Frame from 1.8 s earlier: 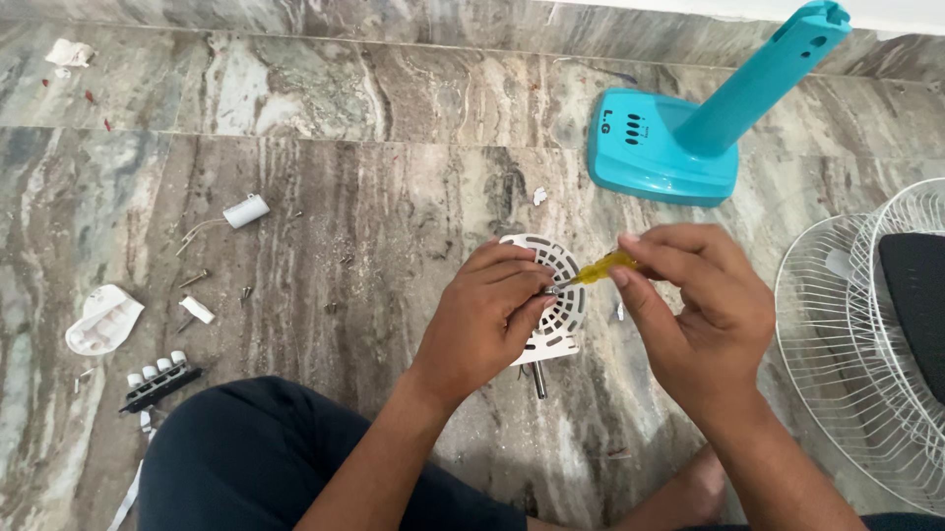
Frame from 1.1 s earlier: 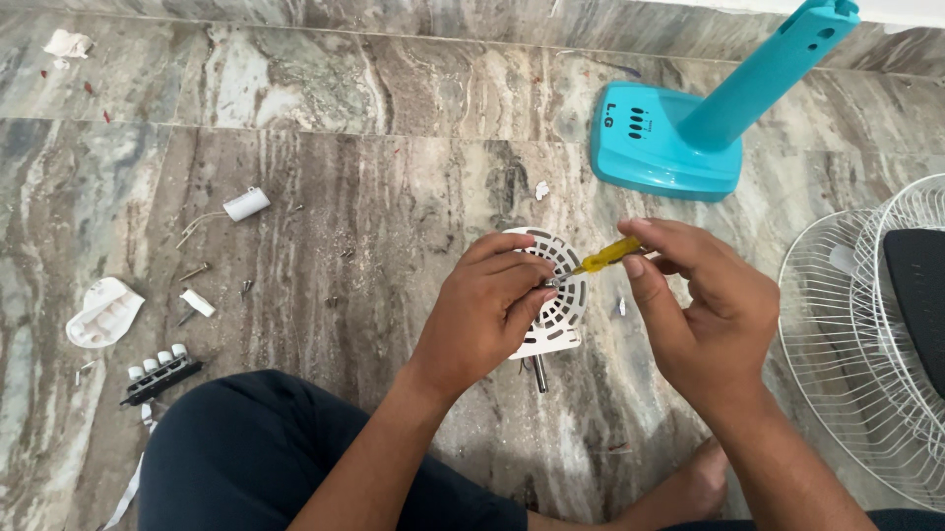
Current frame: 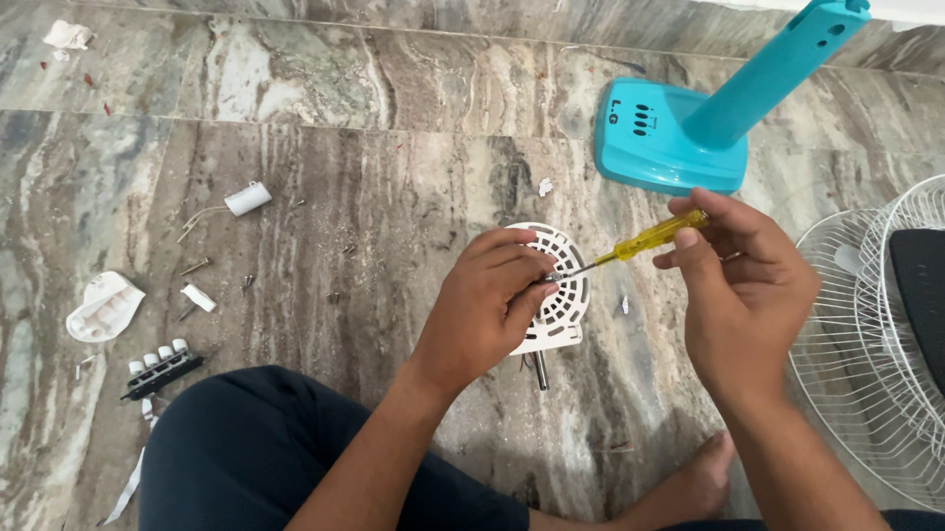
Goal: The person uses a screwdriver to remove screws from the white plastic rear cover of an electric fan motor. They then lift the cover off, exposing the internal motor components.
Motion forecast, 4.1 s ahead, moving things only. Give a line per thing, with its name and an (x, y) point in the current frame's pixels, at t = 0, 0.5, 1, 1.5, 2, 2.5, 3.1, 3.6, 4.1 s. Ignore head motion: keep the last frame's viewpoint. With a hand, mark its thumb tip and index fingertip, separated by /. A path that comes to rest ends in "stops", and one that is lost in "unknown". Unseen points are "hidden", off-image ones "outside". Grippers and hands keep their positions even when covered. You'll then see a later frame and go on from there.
yellow-handled screwdriver: (635, 246) (634, 243) (625, 249) (624, 254) (624, 256) (625, 255) (646, 236) (610, 257) (597, 255)
right hand: (682, 232)/(695, 194) (687, 232)/(692, 204) (666, 239)/(672, 221) (662, 243)/(657, 223) (640, 245)/(629, 240) (639, 245)/(627, 241) (647, 239)/(647, 219) (593, 266)/(610, 254) (597, 274)/(605, 231)

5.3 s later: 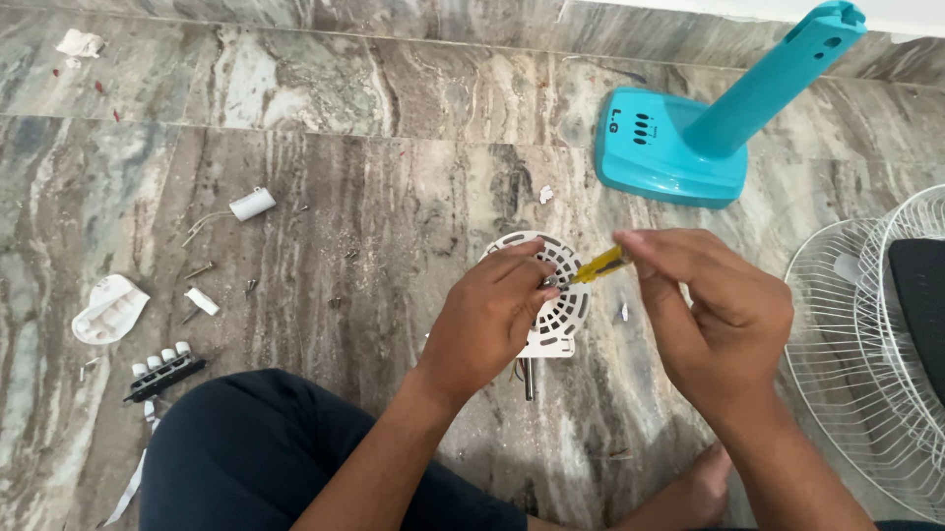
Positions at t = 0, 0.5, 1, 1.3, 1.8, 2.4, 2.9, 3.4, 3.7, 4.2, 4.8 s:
yellow-handled screwdriver: (596, 267) (603, 261) (602, 263) (600, 270) (598, 272) (465, 451) (465, 451) (455, 433) (488, 465) (678, 250) (624, 255)
fan motor with white slotted cover: (537, 294) (537, 292) (537, 292) (536, 293) (535, 292) (534, 289) (540, 274) (536, 279) (532, 281) (537, 295) (537, 291)
left hand: (554, 291)/(551, 274) (552, 288)/(546, 274) (554, 289)/(547, 275) (553, 291)/(548, 278) (548, 289)/(546, 274) (547, 283)/(547, 266) (543, 279)/(544, 247) (547, 281)/(541, 261) (543, 282)/(537, 259) (547, 293)/(541, 281) (550, 291)/(551, 272)
right hand: (639, 262)/(628, 235) (640, 260)/(638, 235) (628, 266)/(630, 232) (623, 269)/(633, 244) (619, 270)/(635, 248) (564, 308)/(561, 281) (516, 396)/(502, 383) (467, 452)/(474, 434) (517, 501)/(512, 460) (656, 274)/(741, 184) (610, 277)/(674, 203)

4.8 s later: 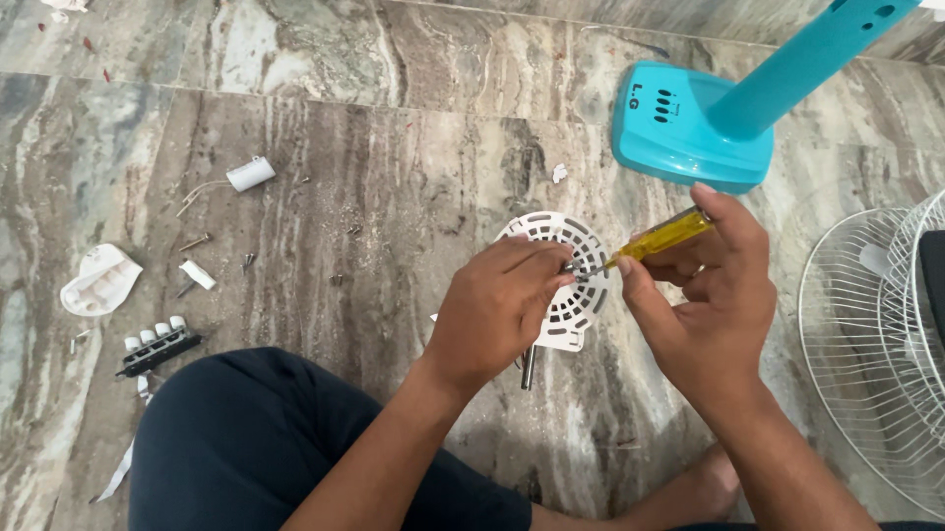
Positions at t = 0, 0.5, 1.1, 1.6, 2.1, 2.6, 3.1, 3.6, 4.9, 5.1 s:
yellow-handled screwdriver: (647, 245) (644, 250) (627, 260) (633, 263) (630, 268) (635, 258) (626, 260) (626, 262) (637, 257) (634, 256)
right hand: (627, 267)/(703, 191) (623, 265)/(698, 199) (640, 268)/(659, 213) (652, 256)/(675, 221) (648, 264)/(667, 232) (656, 256)/(675, 224) (653, 268)/(659, 226) (646, 273)/(662, 232) (659, 265)/(666, 212) (650, 260)/(660, 206)

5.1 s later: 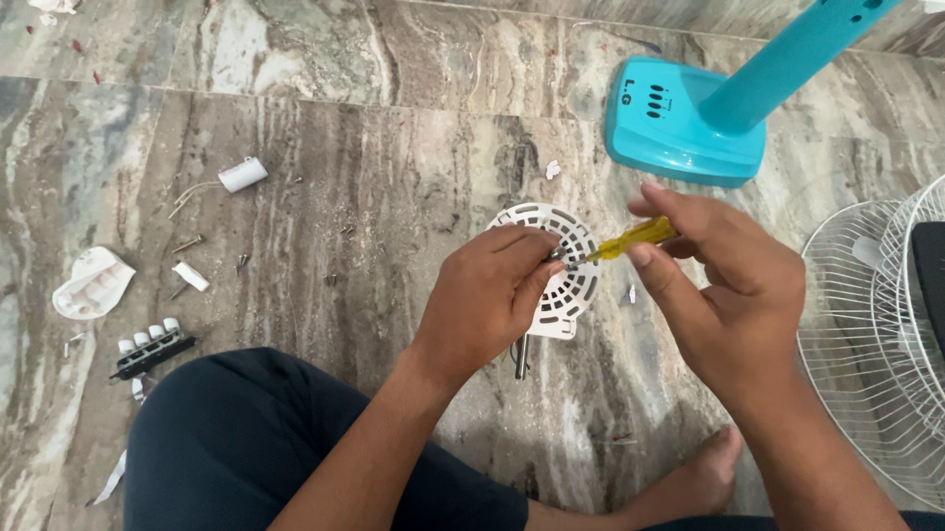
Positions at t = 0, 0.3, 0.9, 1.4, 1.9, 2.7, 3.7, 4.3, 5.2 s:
right hand: (641, 248)/(649, 193) (650, 241)/(663, 181) (653, 239)/(660, 174) (637, 246)/(648, 190) (639, 246)/(650, 208) (636, 250)/(645, 214) (644, 243)/(658, 214) (632, 246)/(646, 211) (646, 236)/(649, 199)

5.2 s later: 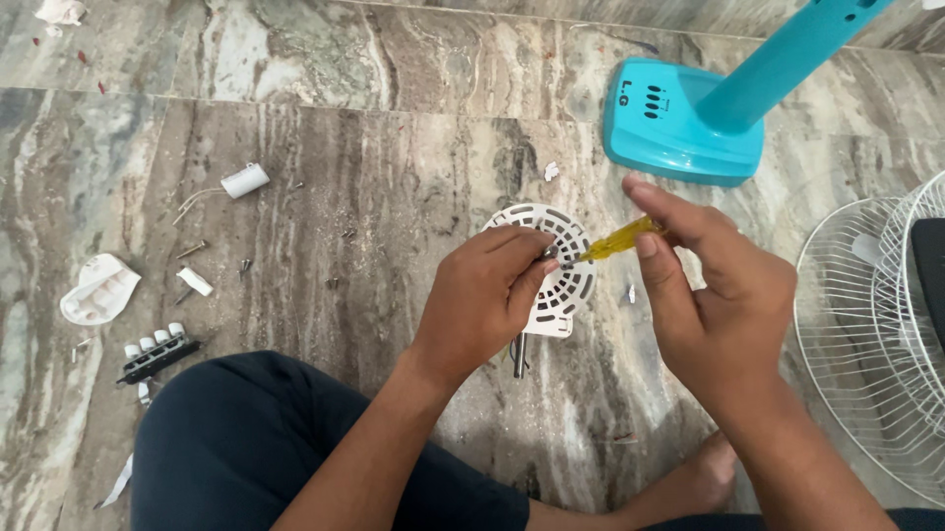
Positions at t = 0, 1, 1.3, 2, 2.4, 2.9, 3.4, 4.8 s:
right hand: (640, 235)/(643, 199) (619, 248)/(633, 222) (628, 246)/(627, 216) (631, 248)/(640, 213) (627, 241)/(631, 208) (625, 246)/(631, 206) (628, 247)/(632, 212) (618, 256)/(630, 224)

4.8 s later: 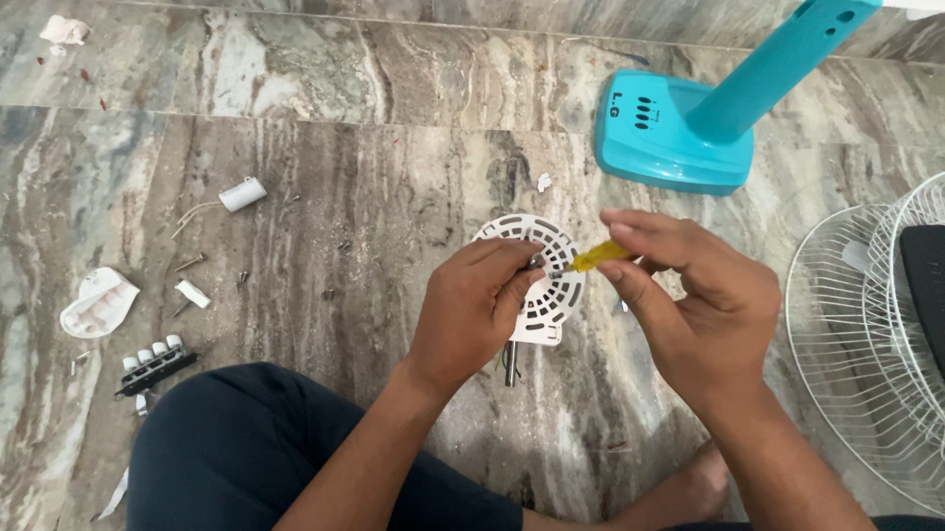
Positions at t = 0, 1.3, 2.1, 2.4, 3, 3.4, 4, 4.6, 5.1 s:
yellow-handled screwdriver: (595, 257) (629, 244) (615, 251) (624, 245) (623, 246) (623, 247) (670, 266) (589, 282) (604, 274)
right hand: (610, 267)/(620, 236) (681, 226)/(687, 204) (654, 240)/(663, 216) (673, 232)/(688, 205) (670, 236)/(693, 200) (667, 235)/(688, 202) (694, 233)/(689, 202) (552, 283)/(560, 270) (572, 266)/(578, 259)

